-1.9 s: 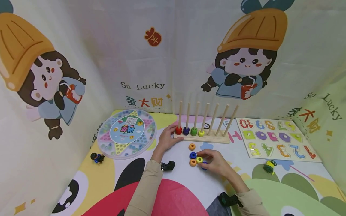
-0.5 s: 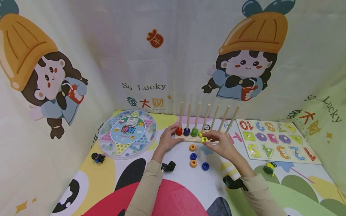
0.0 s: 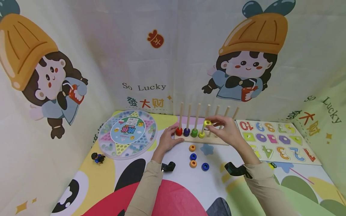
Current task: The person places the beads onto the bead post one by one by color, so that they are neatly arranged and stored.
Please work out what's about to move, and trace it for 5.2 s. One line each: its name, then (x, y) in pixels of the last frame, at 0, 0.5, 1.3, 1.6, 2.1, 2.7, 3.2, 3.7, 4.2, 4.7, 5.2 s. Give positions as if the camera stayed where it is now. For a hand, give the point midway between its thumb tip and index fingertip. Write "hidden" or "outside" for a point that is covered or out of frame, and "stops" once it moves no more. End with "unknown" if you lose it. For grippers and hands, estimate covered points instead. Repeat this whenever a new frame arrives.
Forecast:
yellow wooden bead: (208, 124) (211, 105) (203, 132) stops
blue wooden bead: (205, 167) (205, 167) (205, 167) (205, 167) (205, 167) (205, 167) (205, 166) (205, 159) (212, 141) (217, 124) (221, 107)
right hand: (207, 124) (211, 105) (212, 102) (218, 106) (218, 134) (208, 161) (206, 168) (205, 162) (214, 142) (221, 125) (224, 107)

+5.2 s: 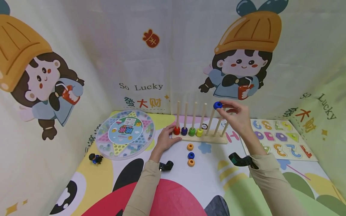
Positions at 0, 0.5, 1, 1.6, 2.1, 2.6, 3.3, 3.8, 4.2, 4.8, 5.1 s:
blue wooden bead: (218, 106) (216, 102) (206, 135) stops
blue wooden bead: (191, 155) (191, 155) (191, 155) (191, 155) (191, 155) (193, 155) (197, 155) (197, 154) (201, 147) (209, 131) (212, 122)
right hand: (220, 106) (218, 102) (220, 103) (202, 136) (191, 152) (192, 153) (197, 157) (197, 156) (202, 149) (209, 133) (214, 123)

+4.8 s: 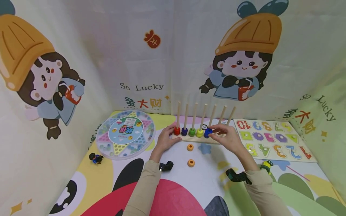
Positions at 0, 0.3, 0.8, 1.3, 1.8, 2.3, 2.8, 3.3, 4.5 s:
blue wooden bead: (209, 131) (212, 123) (217, 109) (217, 102) (207, 132) stops
orange wooden bead: (190, 147) (190, 147) (190, 147) (190, 147) (190, 147) (190, 147) (190, 147) (190, 147) (204, 138)
right hand: (210, 133) (214, 124) (220, 108) (219, 103) (219, 104) (212, 120) (198, 139) (192, 149) (203, 139)

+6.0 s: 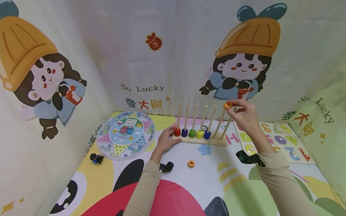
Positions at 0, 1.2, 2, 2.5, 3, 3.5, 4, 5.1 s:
orange wooden bead: (227, 106) (214, 137) stops
orange wooden bead: (191, 164) (191, 164) (191, 164) (191, 164) (191, 164) (191, 162) (200, 151) (220, 121)
right hand: (228, 106) (224, 119) (207, 141) (195, 153) (189, 164) (189, 163) (198, 152) (221, 121)

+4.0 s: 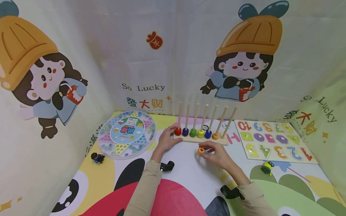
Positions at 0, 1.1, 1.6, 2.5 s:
orange wooden bead: (201, 151) (221, 120) (228, 106) (216, 133)
right hand: (199, 152) (222, 120) (230, 106) (232, 111)

